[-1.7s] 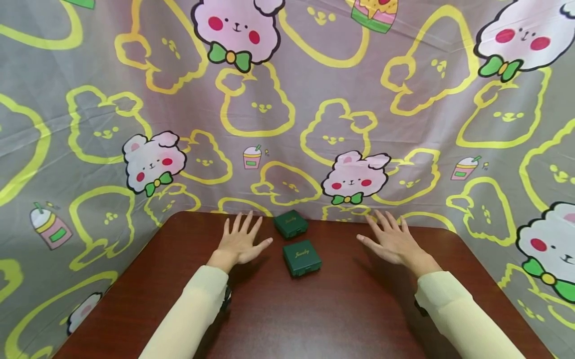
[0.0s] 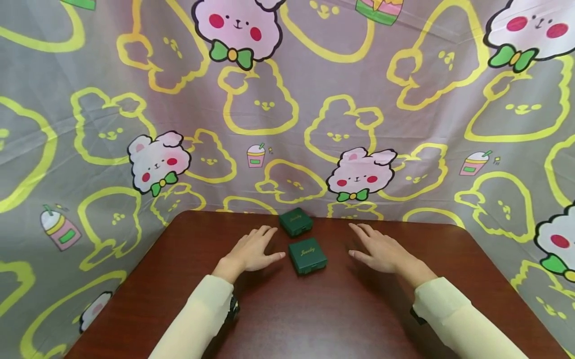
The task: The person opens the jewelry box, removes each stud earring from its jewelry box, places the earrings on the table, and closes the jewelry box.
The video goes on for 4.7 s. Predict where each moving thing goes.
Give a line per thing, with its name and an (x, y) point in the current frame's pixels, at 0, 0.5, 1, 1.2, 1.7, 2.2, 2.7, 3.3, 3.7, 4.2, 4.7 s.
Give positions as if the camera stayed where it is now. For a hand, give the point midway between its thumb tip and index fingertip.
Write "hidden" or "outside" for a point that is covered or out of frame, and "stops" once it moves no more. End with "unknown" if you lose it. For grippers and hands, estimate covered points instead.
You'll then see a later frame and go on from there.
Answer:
green jewelry box lid with gold lettering: (307, 253) (307, 253) (307, 253) (307, 253) (307, 253) (307, 253) (309, 253) (312, 253) (315, 257) (317, 260) (322, 265)
green jewelry box base with black lining: (309, 265) (309, 265) (309, 265) (309, 265) (309, 265) (309, 265) (311, 265) (313, 265) (316, 269) (318, 274) (321, 280)
left hand: (280, 242) (285, 247) (288, 251) (290, 252) (296, 257) (300, 257) (303, 258) (306, 258) (308, 260) (310, 264) (313, 268)
right hand: (351, 240) (344, 242) (336, 245) (332, 247) (324, 251) (316, 254) (313, 254) (316, 254) (321, 258) (325, 262) (330, 269)

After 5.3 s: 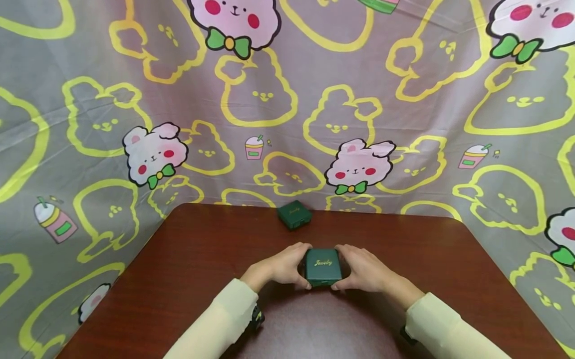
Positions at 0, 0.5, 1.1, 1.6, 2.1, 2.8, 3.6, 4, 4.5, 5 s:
right hand: (333, 269) (334, 271) (331, 266) (320, 270) stops

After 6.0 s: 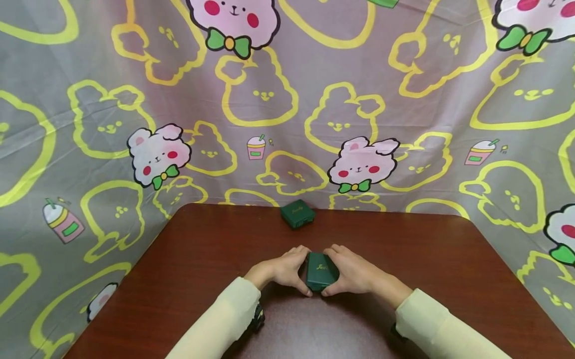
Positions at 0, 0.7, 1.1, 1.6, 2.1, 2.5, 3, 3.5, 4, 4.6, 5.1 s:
green jewelry box lid with gold lettering: (322, 268) (322, 268) (323, 268) (323, 269) (324, 269) (325, 268) (328, 267) (330, 265) (336, 257) (343, 250) (348, 244)
green jewelry box base with black lining: (320, 285) (320, 285) (321, 286) (321, 285) (322, 286) (322, 286) (324, 285) (324, 284) (325, 279) (328, 276) (327, 274)
right hand: (321, 274) (322, 273) (324, 274) (324, 274) (325, 275) (325, 274) (328, 272) (331, 269) (336, 261) (342, 254) (349, 249)

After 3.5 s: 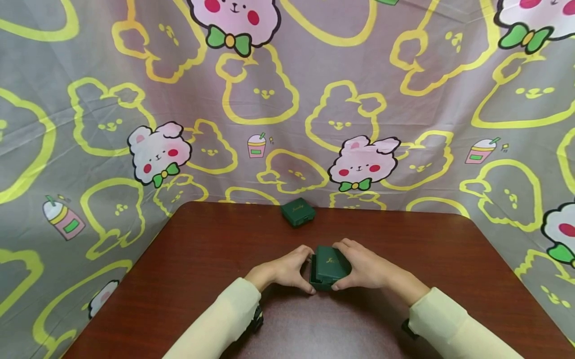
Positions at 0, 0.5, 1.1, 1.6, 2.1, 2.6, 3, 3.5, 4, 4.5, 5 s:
green jewelry box lid with gold lettering: (331, 263) (333, 253) (340, 247) (347, 243) (352, 236) (354, 234) (358, 232) (364, 239) (369, 238) stops
right hand: (331, 267) (336, 260) (343, 253) (349, 248) (354, 241) (359, 236) (362, 233) (368, 240) (373, 242) (376, 241) (374, 234)

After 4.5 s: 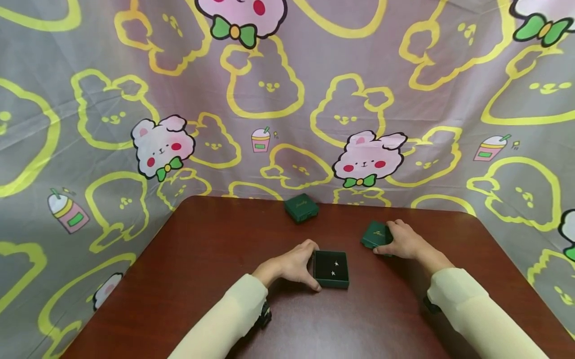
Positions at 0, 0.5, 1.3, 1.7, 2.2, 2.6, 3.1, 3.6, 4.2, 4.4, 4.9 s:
right hand: (381, 239) (378, 232) (360, 240) (351, 247) (344, 257) (340, 262) (338, 265) stops

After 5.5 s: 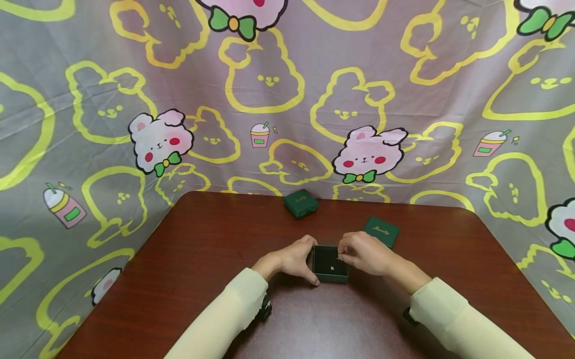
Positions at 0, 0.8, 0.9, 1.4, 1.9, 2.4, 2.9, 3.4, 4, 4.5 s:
small gold stud earring: (339, 257) (345, 256) (345, 256) (344, 257) (344, 263) (337, 272) (333, 282) (330, 292) (326, 302) (321, 302)
right hand: (339, 259) (347, 260) (347, 261) (347, 261) (345, 267) (339, 277) (336, 286) (333, 295) (329, 308) (332, 305)

